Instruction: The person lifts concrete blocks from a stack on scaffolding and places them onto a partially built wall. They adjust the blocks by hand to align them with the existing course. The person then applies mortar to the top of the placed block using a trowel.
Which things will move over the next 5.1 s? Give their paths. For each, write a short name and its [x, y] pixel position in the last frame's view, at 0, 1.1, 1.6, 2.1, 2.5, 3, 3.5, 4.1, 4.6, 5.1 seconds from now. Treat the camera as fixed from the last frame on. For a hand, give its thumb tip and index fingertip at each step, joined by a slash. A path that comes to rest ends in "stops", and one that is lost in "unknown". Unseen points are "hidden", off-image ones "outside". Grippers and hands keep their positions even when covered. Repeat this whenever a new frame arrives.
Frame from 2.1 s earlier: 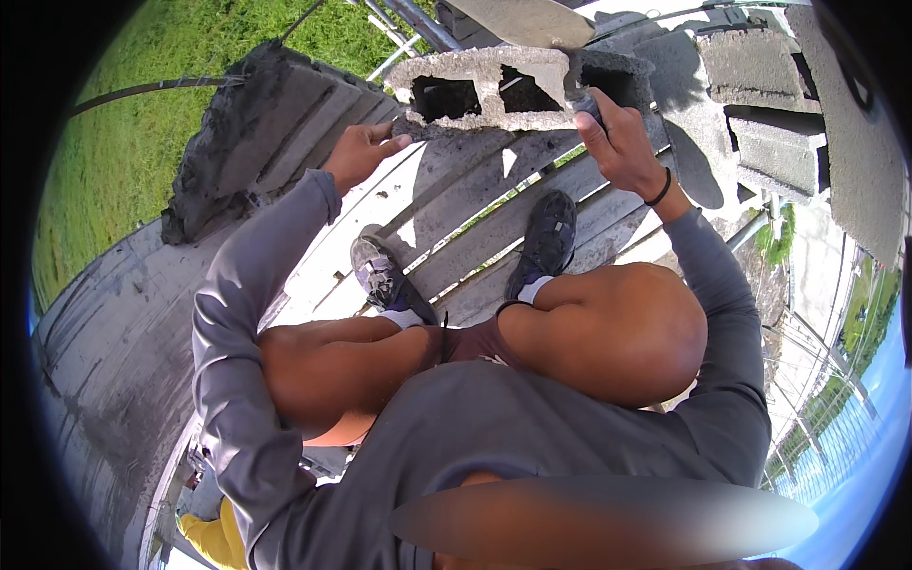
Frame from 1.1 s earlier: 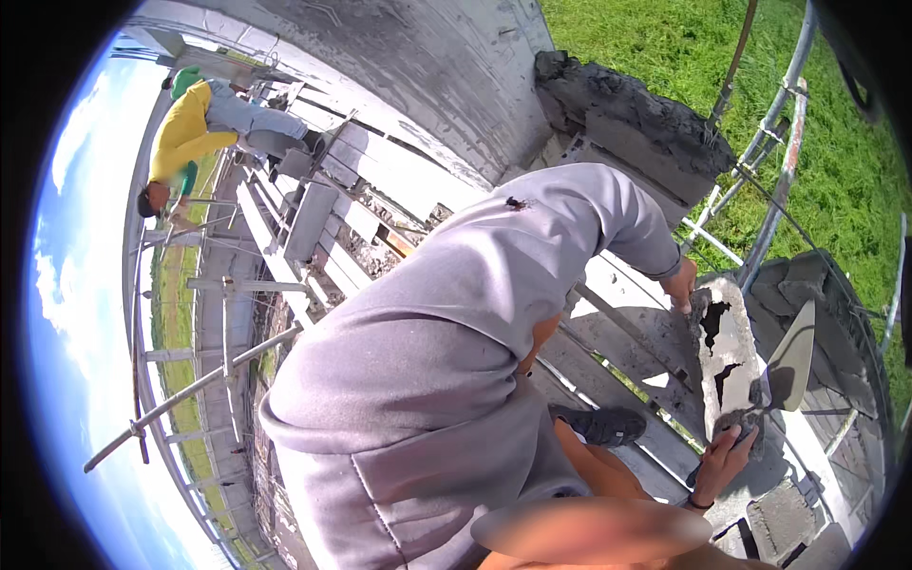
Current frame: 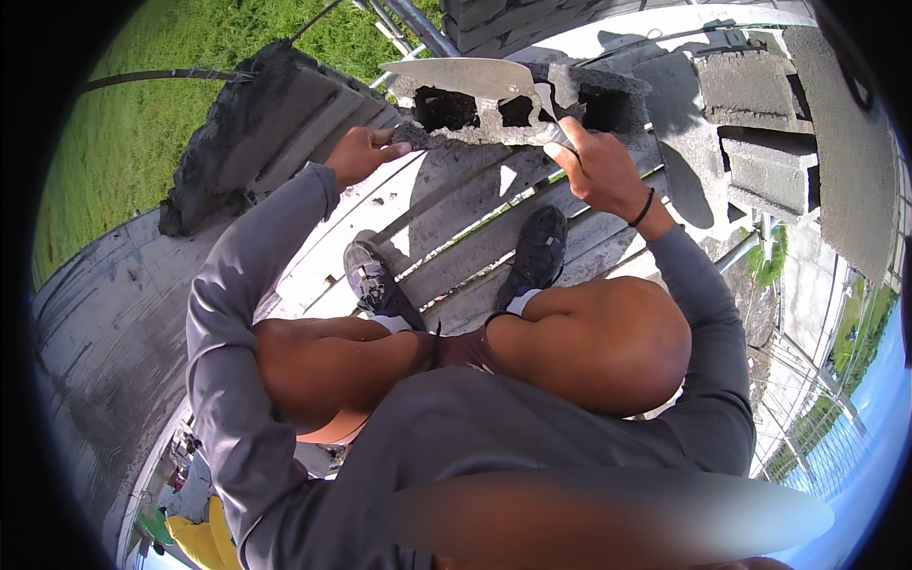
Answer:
three-cell concrete block: [516, 105] [516, 112] [515, 107] [512, 107] [518, 110] [515, 98] [539, 106] [551, 118] stops
masonry trowel: [492, 83] [561, 103] [603, 72] [577, 73] [687, 125] [659, 90] [645, 72] [644, 142] [579, 150] [570, 146]
left hand: [407, 150]/[388, 138] [397, 151]/[397, 152] [397, 149]/[390, 156] [394, 154]/[382, 143] [408, 107]/[388, 58] [422, 137]/[421, 118] [486, 181]/[457, 149] [509, 159]/[501, 114] stops
right hand: [554, 150]/[562, 126] [607, 160]/[622, 146] [629, 152]/[639, 139] [615, 145]/[629, 138] [621, 159]/[620, 175] [602, 102]/[606, 109] [620, 82]/[629, 81] [648, 203]/[646, 185] [561, 223]/[573, 225] [553, 209]/[575, 210]

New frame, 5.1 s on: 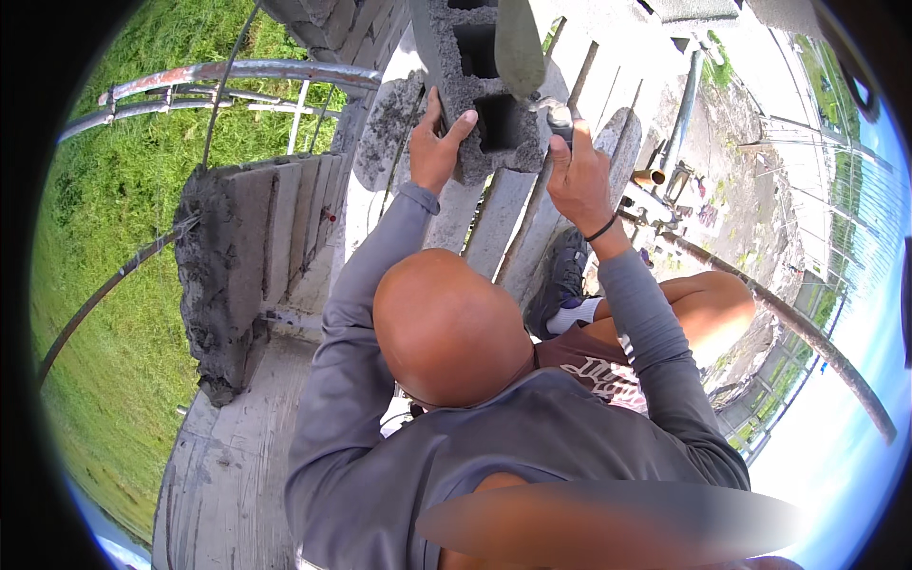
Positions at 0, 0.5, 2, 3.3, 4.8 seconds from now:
masonry trowel: [523, 74] [511, 52] [510, 66] [594, 77] [563, 58]
right hand: [549, 135]/[564, 125] [556, 123]/[572, 101] [556, 132]/[575, 116] [565, 136]/[580, 125] [557, 137]/[566, 127]

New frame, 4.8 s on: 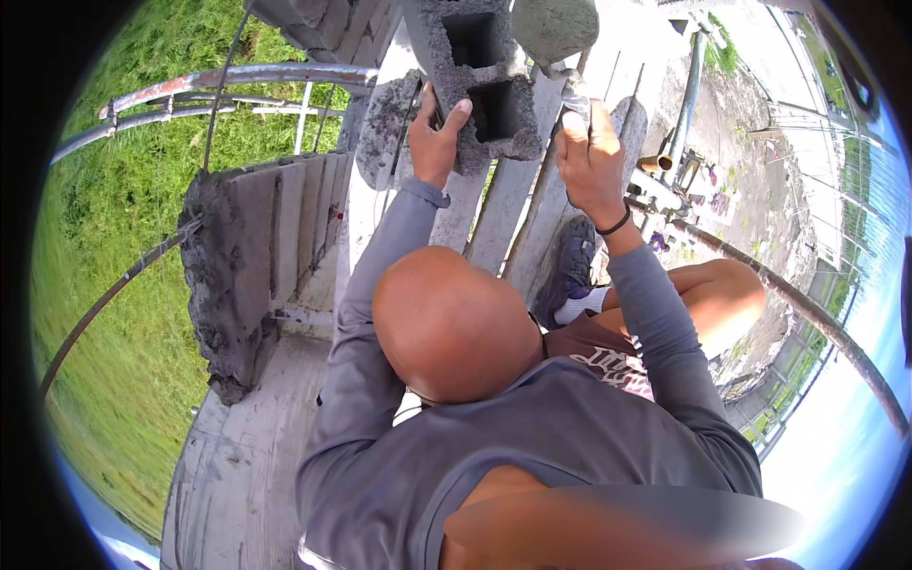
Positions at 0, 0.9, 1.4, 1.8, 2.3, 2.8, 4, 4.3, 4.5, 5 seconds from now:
masonry trowel: [556, 43] [510, 54] [476, 11] outside [472, 18] outside outside outside outside outside
right hand: [554, 123]/[564, 112] [551, 119]/[569, 110] [527, 42]/[542, 31] [529, 41]/[542, 33] [529, 51]/[542, 38] [540, 40]/[549, 42] [542, 44]/[555, 38] [538, 50]/[553, 40] [538, 47]/[551, 35] [525, 36]/[543, 29]

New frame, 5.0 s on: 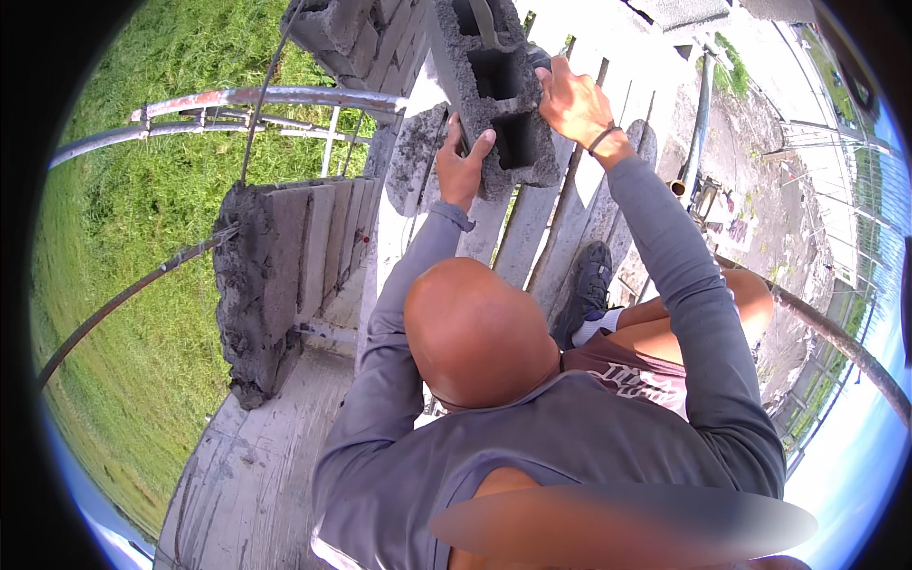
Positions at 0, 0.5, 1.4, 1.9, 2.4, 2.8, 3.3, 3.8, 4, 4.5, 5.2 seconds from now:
masonry trowel: [489, 31] [517, 23] [541, 32] [521, 24] [497, 31] [491, 25] [556, 32] [648, 56] [492, 43] [545, 12] [536, 21]
left hand: [489, 132]/[457, 115] [491, 134]/[459, 116] [490, 133]/[460, 116] [490, 134]/[460, 116] [490, 131]/[458, 115] [490, 131]/[458, 114] [467, 126]/[432, 116] [487, 135]/[457, 113] stops
right hand: [542, 69]/[558, 62] [538, 76]/[555, 65] [552, 83]/[566, 77] [561, 76]/[567, 78] [546, 72]/[556, 59] [540, 65]/[555, 69] [622, 82]/[619, 74] [638, 113]/[630, 103] [535, 78]/[554, 77] [560, 74]/[560, 97] [557, 71]/[564, 98]

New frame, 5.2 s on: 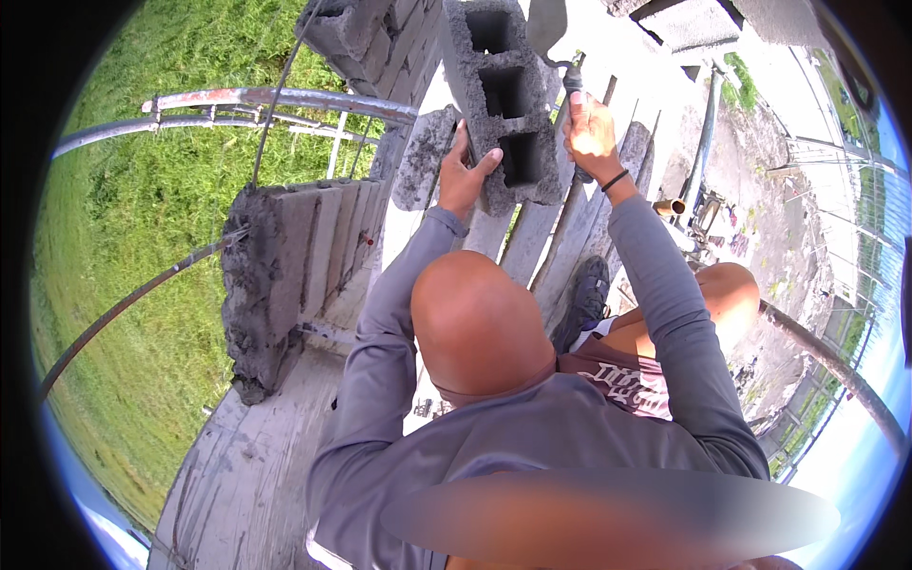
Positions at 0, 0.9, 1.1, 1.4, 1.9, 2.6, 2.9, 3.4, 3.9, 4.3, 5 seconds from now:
masonry trowel: [547, 40] [596, 26] [534, 32] [516, 44] [545, 33] [505, 49] [503, 48] [545, 16] [500, 33] [568, 18] [508, 59]
right hand: [565, 92]/[570, 118] [589, 74]/[577, 99] [579, 78]/[569, 108] [564, 91]/[568, 127] [554, 90]/[565, 115] [551, 86]/[563, 122] [552, 81]/[564, 112] [555, 67]/[562, 92] [554, 77]/[561, 90] [561, 72]/[558, 105] [557, 108]/[564, 133]

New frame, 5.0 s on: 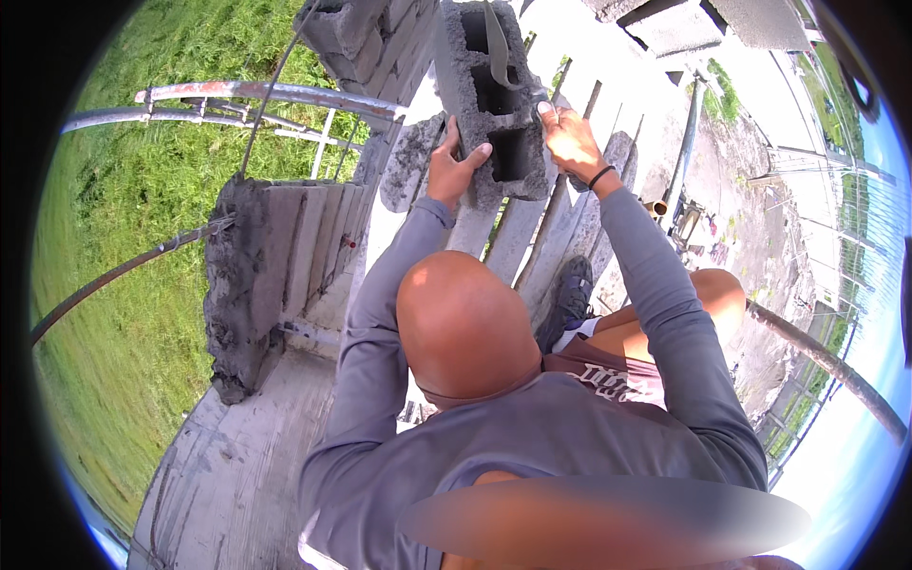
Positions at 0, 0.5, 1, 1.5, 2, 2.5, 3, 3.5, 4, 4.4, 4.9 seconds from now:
masonry trowel: [499, 60] [545, 38] [502, 39] [503, 65] outside outside [485, 5] outside outside [564, 2] outside
right hand: [544, 107]/[550, 132] [551, 92]/[553, 125] [541, 96]/[544, 89] [544, 103]/[553, 128] outside/[542, 12] [521, 13]/[529, 32] [523, 33]/[532, 50] [523, 6]/[533, 22] [528, 28]/[533, 51] [555, 17]/[544, 43] [534, 28]/[540, 53]

